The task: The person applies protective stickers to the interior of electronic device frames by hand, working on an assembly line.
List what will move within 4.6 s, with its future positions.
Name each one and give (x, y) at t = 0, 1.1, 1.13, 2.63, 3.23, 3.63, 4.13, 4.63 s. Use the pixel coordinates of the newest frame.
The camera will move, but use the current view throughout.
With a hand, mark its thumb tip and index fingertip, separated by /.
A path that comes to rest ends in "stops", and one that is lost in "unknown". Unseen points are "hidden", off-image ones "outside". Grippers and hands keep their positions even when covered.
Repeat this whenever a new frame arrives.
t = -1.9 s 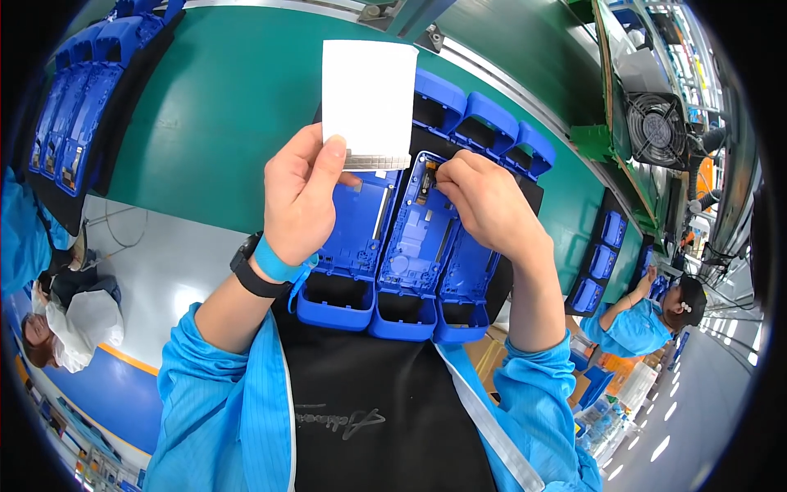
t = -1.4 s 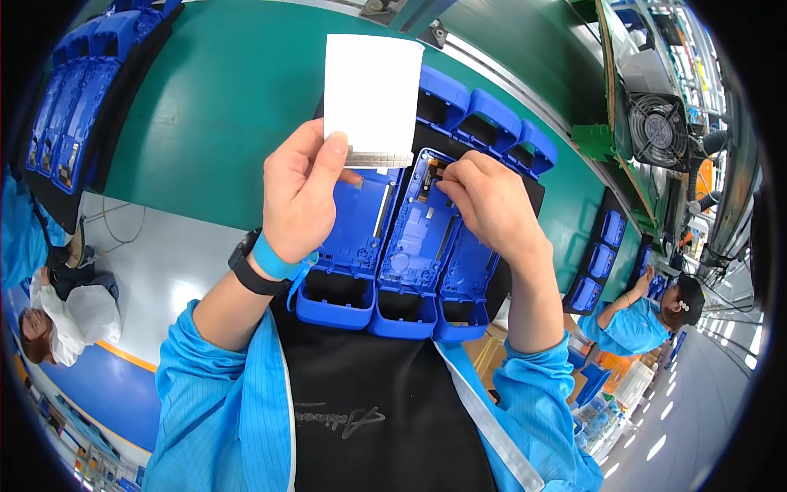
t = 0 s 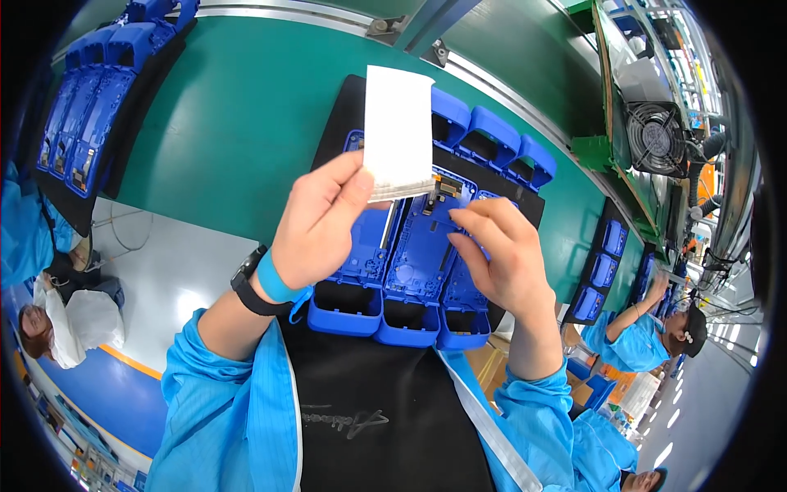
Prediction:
white sticker sheet: (398, 133) (260, 103) (260, 103) (273, 112) (280, 125) (304, 239) (285, 269) (531, 217)
black foam tray with three blue frames: (416, 256) (416, 256) (416, 256) (416, 256) (416, 256) (416, 256) (433, 255) (527, 284)
left hand: (370, 170)/(392, 157) (250, 138)/(267, 128) (251, 140)/(267, 131) (261, 151)/(276, 142) (253, 158)/(273, 154) (260, 242)/(277, 250) (248, 273)/(275, 244) (514, 206)/(523, 206)
right hand: (457, 237)/(457, 216) (386, 164)/(387, 160) (385, 161)/(387, 157) (400, 178)/(404, 174) (407, 185)/(407, 173) (533, 255)/(534, 251) (498, 296)/(514, 274) (517, 340)/(519, 327)

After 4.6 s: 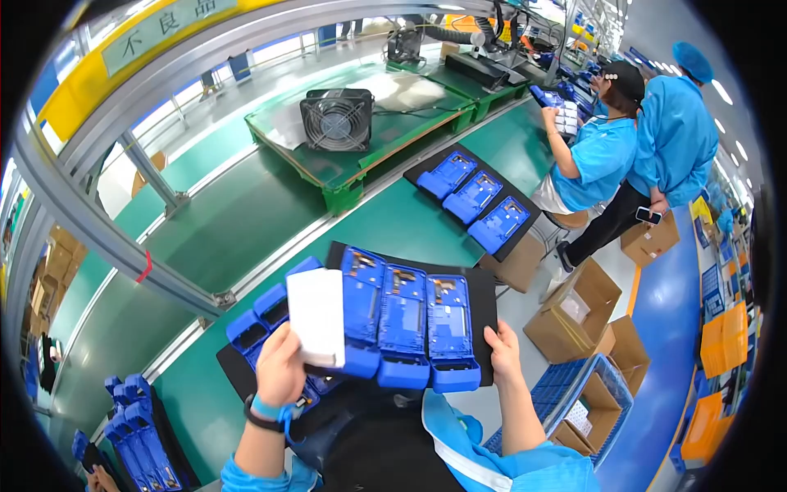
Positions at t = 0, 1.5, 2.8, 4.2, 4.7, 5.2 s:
white sticker sheet: (316, 316) (284, 373) (289, 347) (239, 369) stops
black foam tray with three blue frames: (396, 322) (448, 215) stops
left hand: (293, 332)/(306, 318) (266, 387)/(277, 391) (296, 386)/(297, 367) (259, 395)/(251, 383) stops
right hand: (484, 328)/(480, 318) (498, 242)/(508, 240) (301, 383)/(294, 379) (354, 334)/(351, 332) (362, 339)/(358, 337) (363, 339)/(359, 337)

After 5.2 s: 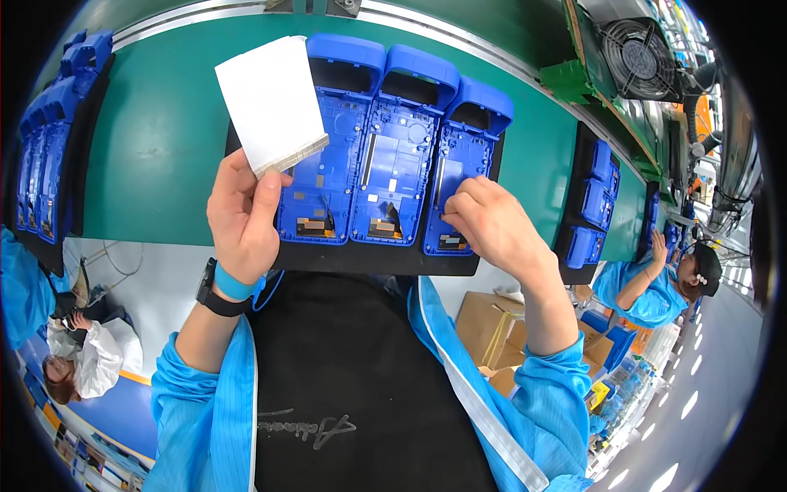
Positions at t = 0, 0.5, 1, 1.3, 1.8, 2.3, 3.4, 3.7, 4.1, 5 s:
white sticker sheet: (272, 106) (269, 105) (293, 118) (384, 159) (390, 162) (327, 129) (278, 124) stops
left hand: (271, 173)/(268, 147) (268, 173)/(267, 147) (277, 190)/(283, 165) (342, 213)/(354, 199) (343, 210)/(358, 196) (316, 181)/(312, 167) (268, 175)/(265, 156) stops
right hand: (456, 219)/(458, 214) (468, 231)/(469, 228) (464, 231)/(466, 226) (454, 229)/(460, 219) (408, 232)/(413, 225) (417, 217)/(421, 215) (397, 204)/(396, 201) (393, 199)/(393, 196) (392, 197)/(391, 193) (407, 213)/(407, 208)

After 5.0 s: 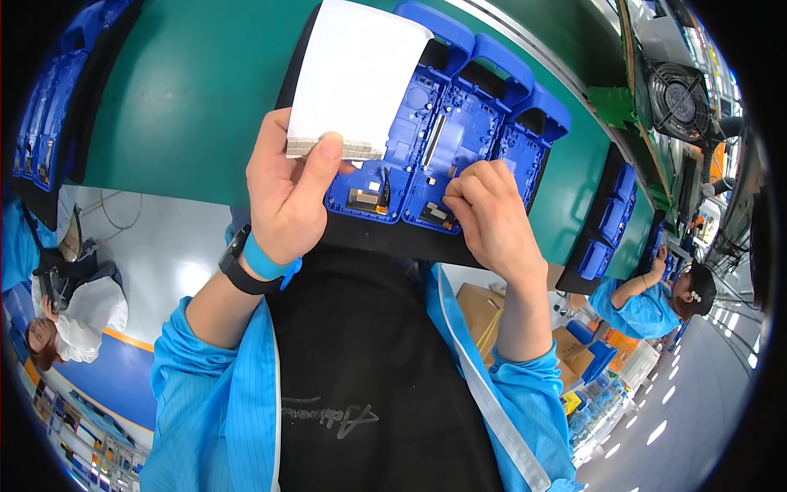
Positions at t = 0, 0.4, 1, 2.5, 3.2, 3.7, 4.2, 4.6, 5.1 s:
white sticker sheet: (354, 80) (356, 83) (353, 82) (249, 58) (251, 59) (254, 60) (257, 62) (259, 63) (306, 98)
left hand: (333, 138)/(327, 115) (334, 139)/(328, 116) (327, 138)/(334, 120) (228, 111)/(239, 95) (229, 110)/(238, 92) unknown
right hand: (455, 200)/(456, 196) (452, 201)/(454, 199) (451, 236)/(457, 206) (382, 161)/(382, 159) (398, 172)/(399, 168) (397, 182)/(396, 179) (394, 181)/(396, 178) (401, 185)/(401, 171) (523, 212)/(536, 207)

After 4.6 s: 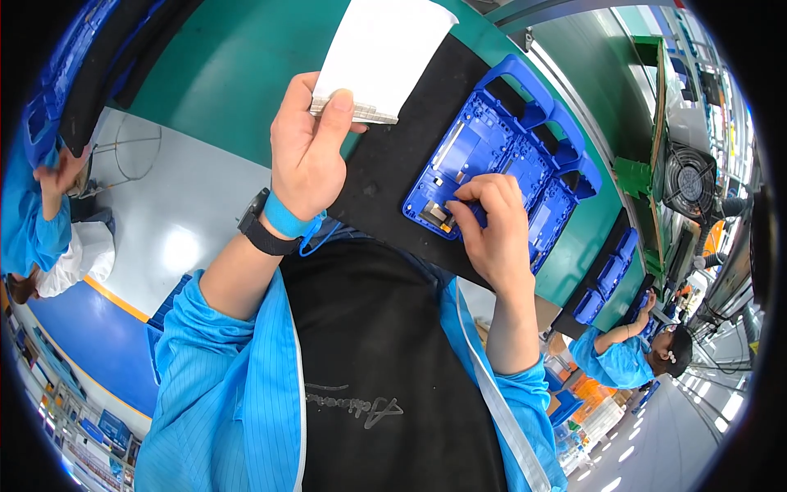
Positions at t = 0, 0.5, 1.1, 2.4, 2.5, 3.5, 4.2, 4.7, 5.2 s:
white sticker sheet: (382, 60) (409, 108) (451, 153) (457, 340) (460, 329) (341, 47) (295, 112) (305, 126) (186, 105)
black foam tray with three blue frames: (477, 170) (469, 175) (484, 218) (514, 233) (515, 242) (543, 260) (594, 281) (614, 291) (614, 291)
stack of black foam trays with blue frames: (98, 61) (98, 61) (98, 61) (98, 61) (98, 61) (98, 61) (98, 61) (98, 61) outside
left hand: (345, 91)/(350, 76) (358, 99)/(384, 100) (430, 119)/(439, 126) (452, 310)/(458, 312) (455, 296)/(465, 296) (298, 50)/(313, 46) (266, 79)/(280, 76) (266, 141)/(274, 144) (162, 160)/(164, 153)
right hand: (456, 208)/(463, 196) (539, 253)/(549, 251) (532, 279)/(530, 272) (465, 302)/(459, 288) (471, 308)/(469, 293) (536, 331)/(532, 318) (595, 321)/(591, 329) (398, 62)/(386, 57) outside

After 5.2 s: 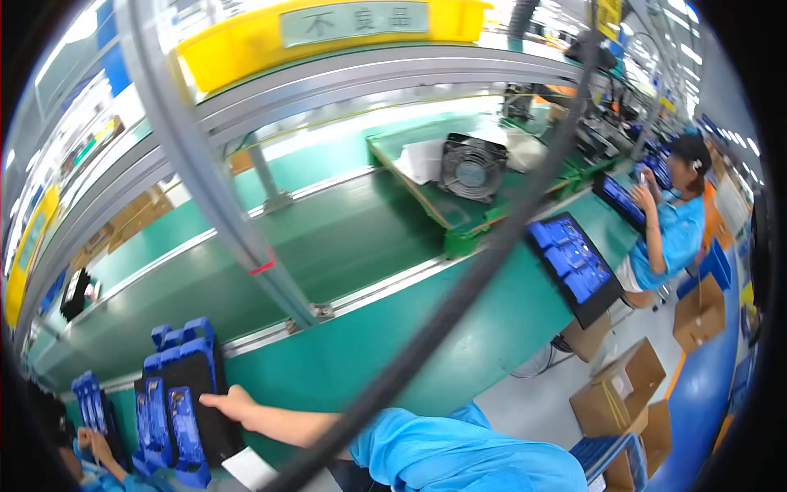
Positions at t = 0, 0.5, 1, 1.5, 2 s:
white sticker sheet: (251, 469) (245, 470) (239, 472) (233, 473) (315, 434)
stack of black foam trays with blue frames: (182, 406) (174, 409) (256, 437) (356, 438) (409, 401)
left hand: outside outside outside (229, 483)/(233, 468) (293, 443)/(302, 429)
right hand: (194, 403)/(212, 409) (197, 419)/(213, 414) (293, 429)/(294, 417) (418, 419)/(409, 404) (492, 363)/(479, 355)

